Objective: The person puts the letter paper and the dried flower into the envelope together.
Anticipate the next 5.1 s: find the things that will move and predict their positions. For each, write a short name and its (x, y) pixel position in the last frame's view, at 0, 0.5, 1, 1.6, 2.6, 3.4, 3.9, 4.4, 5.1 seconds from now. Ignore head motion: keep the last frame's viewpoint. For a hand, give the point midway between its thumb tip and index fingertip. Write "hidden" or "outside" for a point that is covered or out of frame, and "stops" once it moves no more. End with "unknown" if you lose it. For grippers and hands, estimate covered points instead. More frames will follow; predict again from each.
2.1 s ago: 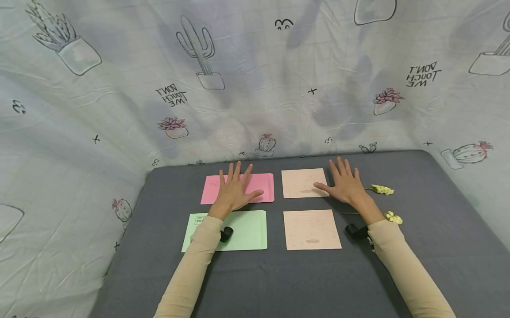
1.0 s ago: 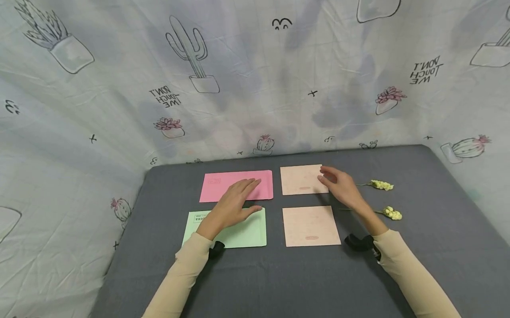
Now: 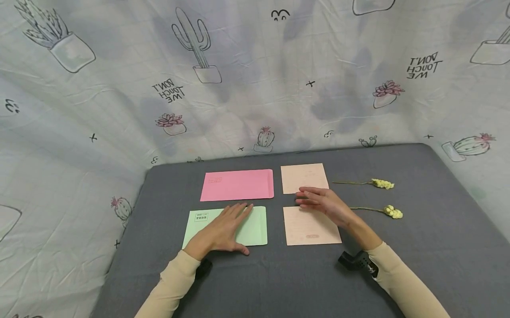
peach letter paper: (312, 225) (312, 225) (312, 225) (312, 225) (312, 225) (309, 219) (309, 219) (294, 218) (289, 220)
right hand: (300, 192) (286, 205) (264, 225) (260, 227) (313, 207) (324, 204) (327, 202) (313, 202) (305, 204)

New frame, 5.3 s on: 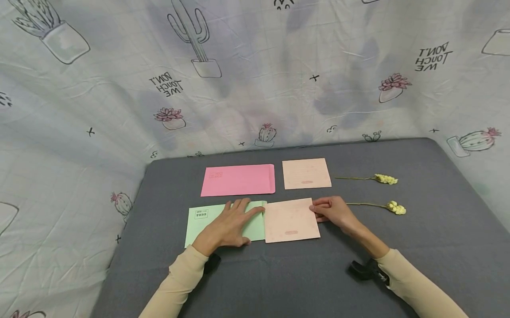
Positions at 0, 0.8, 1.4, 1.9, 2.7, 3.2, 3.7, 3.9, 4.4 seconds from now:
peach letter paper: (291, 220) (286, 217) (277, 216) (271, 216) (269, 217) (268, 218) (266, 218) (265, 219) hidden
right hand: (309, 207) (305, 205) (297, 205) (291, 208) (278, 213) (273, 216) (270, 217) (268, 217) (264, 218)

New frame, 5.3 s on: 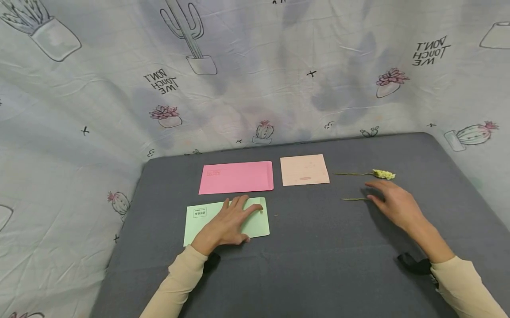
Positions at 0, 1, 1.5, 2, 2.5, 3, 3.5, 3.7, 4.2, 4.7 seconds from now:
yellow dried flower: hidden (392, 199) (375, 197) (348, 199) (325, 203) (313, 204) (302, 207) (297, 209) (288, 210) (277, 210)
right hand: (366, 192) (394, 202) (378, 197) (352, 197) (329, 200) (316, 201) (303, 204) (299, 205) (290, 205) (279, 205)

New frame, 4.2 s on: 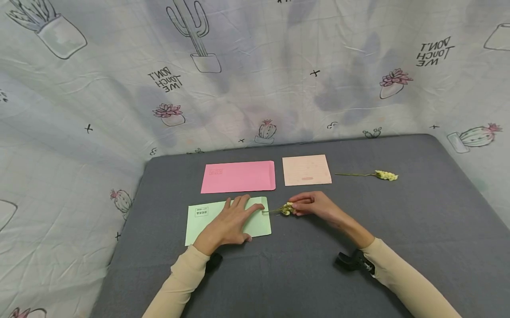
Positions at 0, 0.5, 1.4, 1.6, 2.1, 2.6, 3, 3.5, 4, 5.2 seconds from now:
yellow dried flower: (288, 209) (276, 210) (265, 212) (264, 214) hidden hidden hidden hidden hidden hidden
left hand: (256, 225) (255, 224) (255, 224) (256, 224) (255, 225) (257, 225) (263, 186) (263, 174) (264, 178) (264, 178)
right hand: (290, 205) (279, 206) (263, 210) (261, 210) (259, 210) (278, 193) (277, 169) (266, 170) (269, 173) (319, 162)

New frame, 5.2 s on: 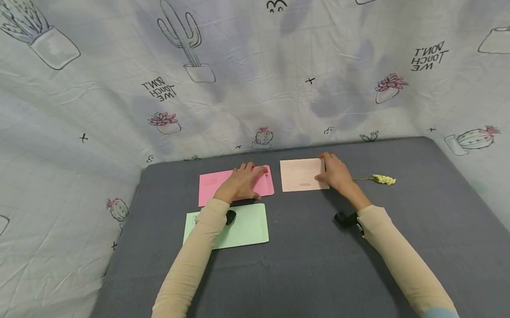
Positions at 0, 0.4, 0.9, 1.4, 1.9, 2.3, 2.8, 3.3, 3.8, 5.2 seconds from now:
peach letter paper: (304, 174) (304, 173) (301, 171) (290, 178) (289, 180) (289, 180) (286, 179) (282, 181) (276, 181) (272, 183)
right hand: (317, 167) (322, 163) (320, 163) (308, 169) (308, 172) (308, 172) (305, 171) (300, 172) (294, 173) (274, 178)

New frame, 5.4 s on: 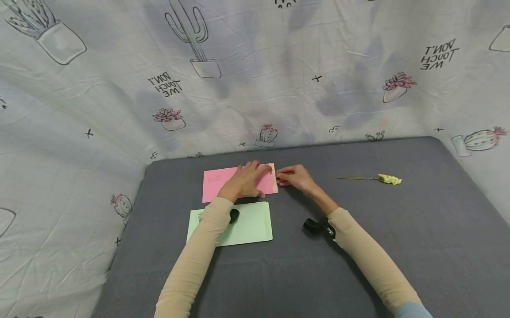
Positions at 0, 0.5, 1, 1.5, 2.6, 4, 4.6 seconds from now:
yellow dried flower: (388, 178) (388, 178) (388, 178) (388, 178) (385, 180) (339, 177) (318, 175)
right hand: (275, 174) (273, 171) (312, 168) (381, 178) (387, 181) (345, 179) (325, 176)

